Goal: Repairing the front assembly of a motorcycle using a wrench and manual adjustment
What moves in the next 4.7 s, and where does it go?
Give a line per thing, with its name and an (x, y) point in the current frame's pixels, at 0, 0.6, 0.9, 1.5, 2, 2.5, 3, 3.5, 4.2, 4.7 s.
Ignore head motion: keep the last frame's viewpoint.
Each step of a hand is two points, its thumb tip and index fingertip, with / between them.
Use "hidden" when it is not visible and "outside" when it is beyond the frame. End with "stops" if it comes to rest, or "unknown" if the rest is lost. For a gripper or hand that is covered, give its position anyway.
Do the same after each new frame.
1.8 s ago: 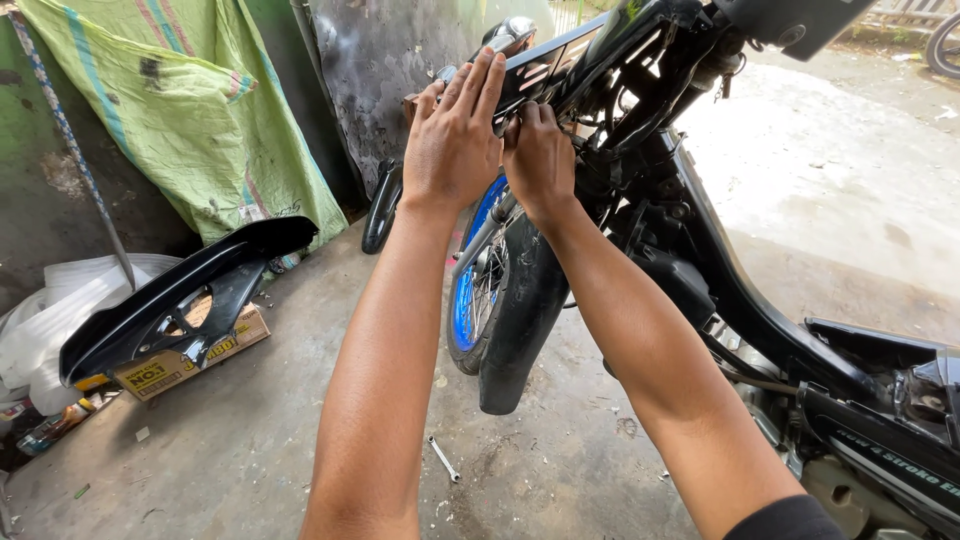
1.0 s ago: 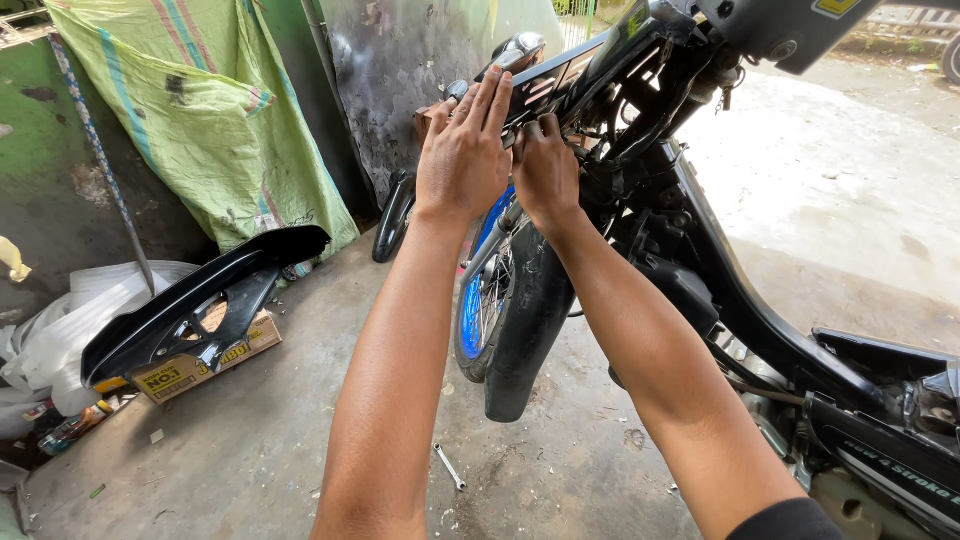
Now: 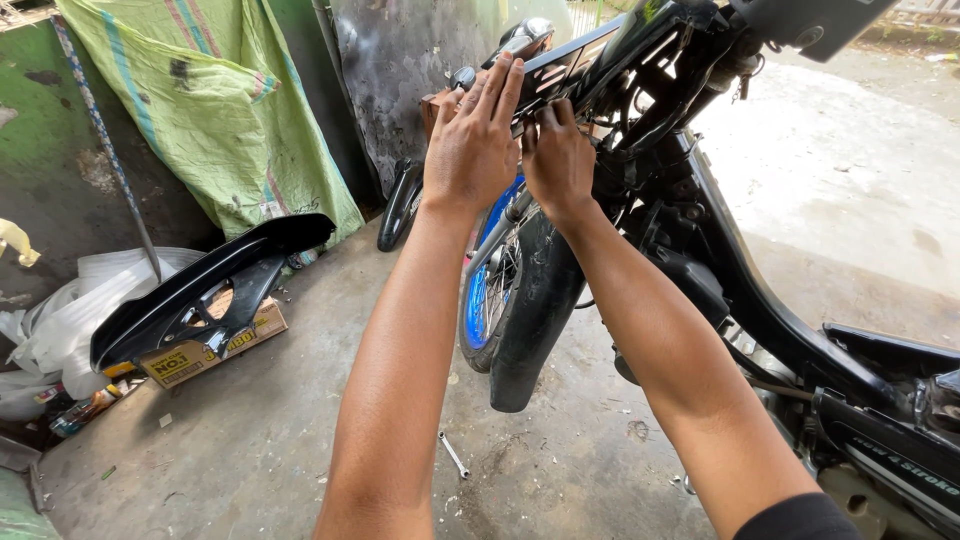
right hand: (530, 124)/(545, 124) (541, 137)/(541, 113) (529, 126)/(540, 128) (530, 129)/(537, 123) (542, 129)/(538, 115) (545, 134)/(540, 100) (527, 119)/(534, 128) (524, 120)/(534, 128) (527, 122)/(537, 128) (521, 135)/(534, 118)

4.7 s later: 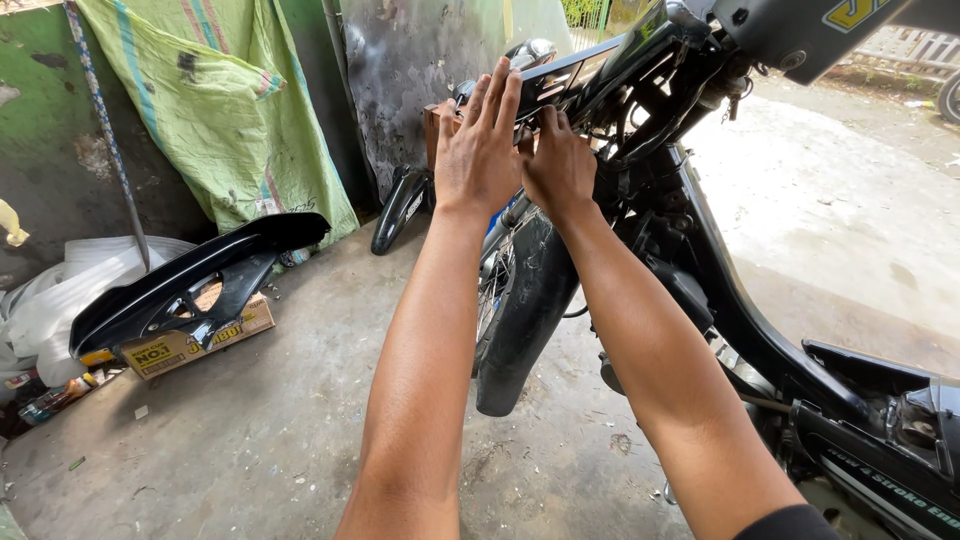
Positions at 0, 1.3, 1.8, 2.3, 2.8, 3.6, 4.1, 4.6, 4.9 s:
right hand: (529, 141)/(543, 125) (531, 145)/(550, 128) (540, 152)/(531, 140) (533, 142)/(541, 136) (549, 140)/(540, 116) (541, 122)/(543, 133) (546, 136)/(542, 122) (549, 117)/(548, 131) (548, 134)/(542, 125)

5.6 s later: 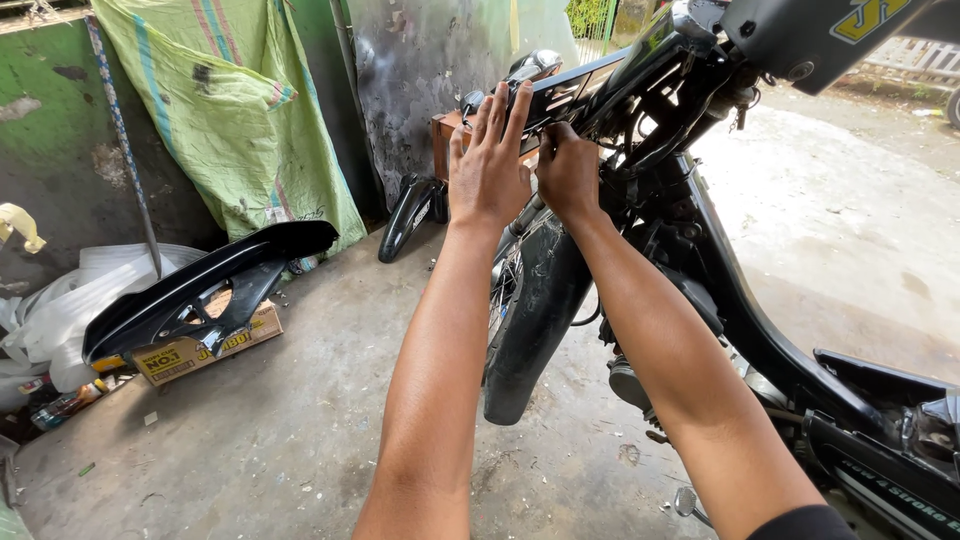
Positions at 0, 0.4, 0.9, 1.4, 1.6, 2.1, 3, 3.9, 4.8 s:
left hand: (513, 166)/(525, 86) (517, 165)/(525, 89) (472, 228)/(483, 155) (415, 473)/(401, 430) (396, 489)/(377, 452) (385, 494)/(365, 459) (380, 499)/(362, 472) (381, 506)/(363, 481) (455, 487)/(450, 448)
right hand: (547, 140)/(544, 137) (545, 152)/(546, 140) (533, 205)/(535, 197) (439, 368)/(439, 362) (410, 403)/(411, 398) (407, 456)/(408, 453) (397, 487)/(397, 480) (400, 477)/(400, 471) (486, 477)/(488, 468)

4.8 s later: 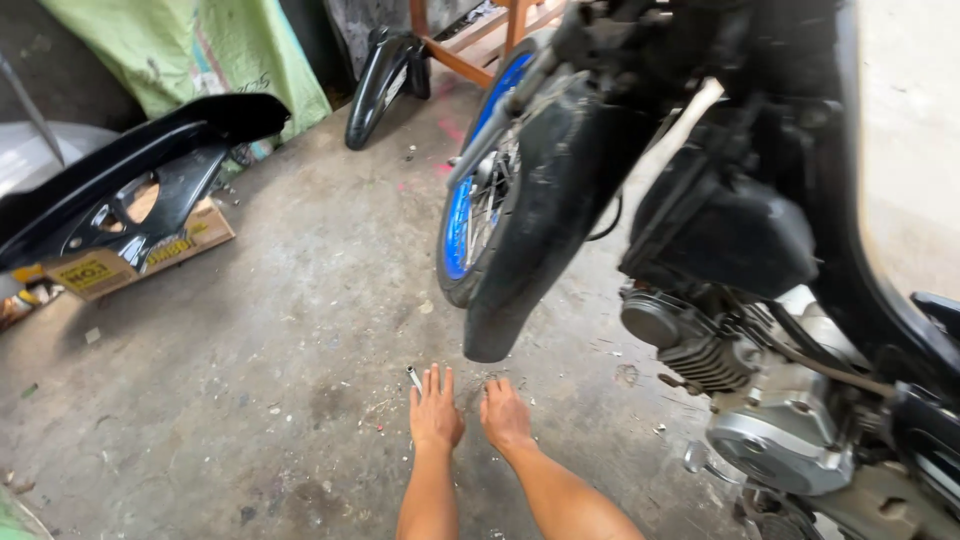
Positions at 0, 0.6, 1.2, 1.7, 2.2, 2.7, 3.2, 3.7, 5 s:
left hand: (451, 408)/(445, 367) (567, 446)/(586, 405) outside/(670, 525) outside outside outside outside outside/(603, 534) (567, 520)/(554, 477)
right hand: (486, 400)/(488, 390) (604, 424)/(609, 417) outside outside outside outside outside outside (609, 502)/(619, 475)

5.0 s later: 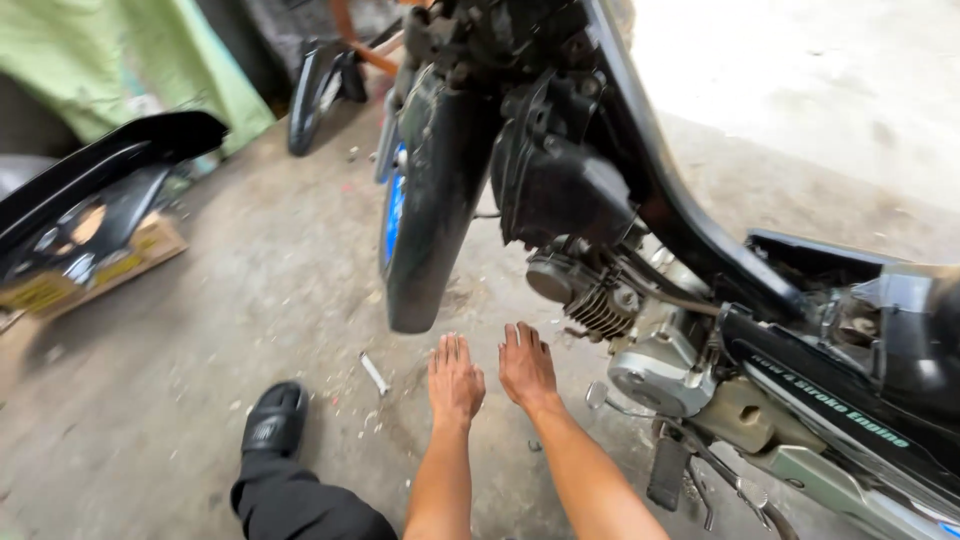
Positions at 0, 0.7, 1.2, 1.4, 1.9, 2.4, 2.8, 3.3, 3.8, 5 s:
small silver wrench: (374, 374) (374, 374) (374, 374) (374, 374) (374, 374) (367, 351) (367, 362) (348, 341) (329, 299) outside
left hand: (475, 370)/(461, 339) (378, 435)/(341, 403) (354, 429)/(321, 398) (351, 417)/(320, 386) (349, 391)/(318, 363) (344, 395)/(314, 363) (343, 393)/(311, 362) (351, 380)/(321, 352) (337, 357)/(309, 321) outside
right hand: (501, 345)/(510, 325) (403, 409)/(396, 381) (384, 421)/(373, 402) (388, 407)/(373, 398) (378, 373)/(373, 364) (391, 369)/(386, 356) (392, 372)/(390, 357) (363, 353)/(358, 341) (346, 316)/(344, 302) outside

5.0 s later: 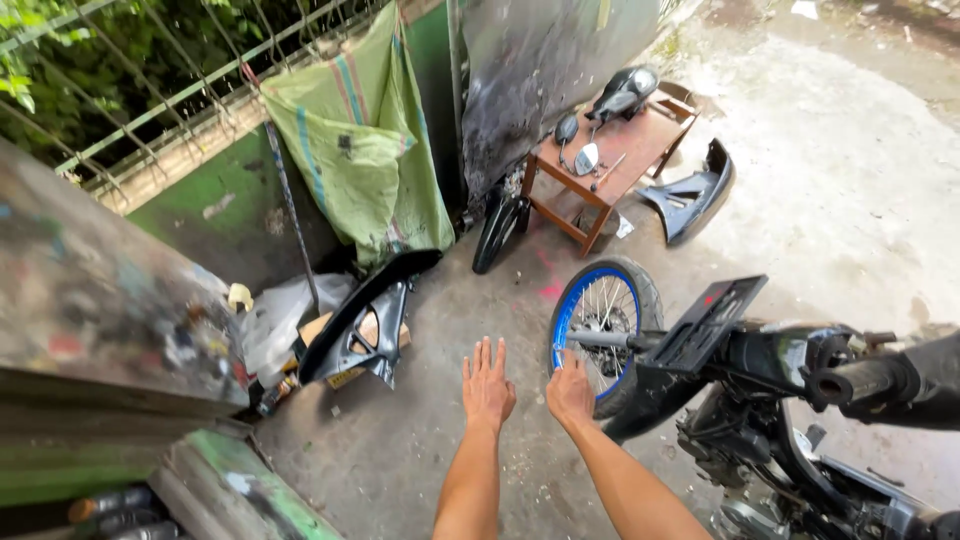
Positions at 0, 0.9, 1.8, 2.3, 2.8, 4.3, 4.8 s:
small silver wrench: (578, 354) (607, 177) (789, 133) (913, 130) hidden hidden hidden
left hand: (505, 385)/(500, 341) (553, 182)/(565, 150) (721, 106)/(756, 89) (842, 93)/(887, 75) outside outside outside
right hand: (558, 371)/(561, 353) (590, 183)/(598, 172) (765, 126)/(789, 117) (887, 112)/(914, 103) outside outside outside

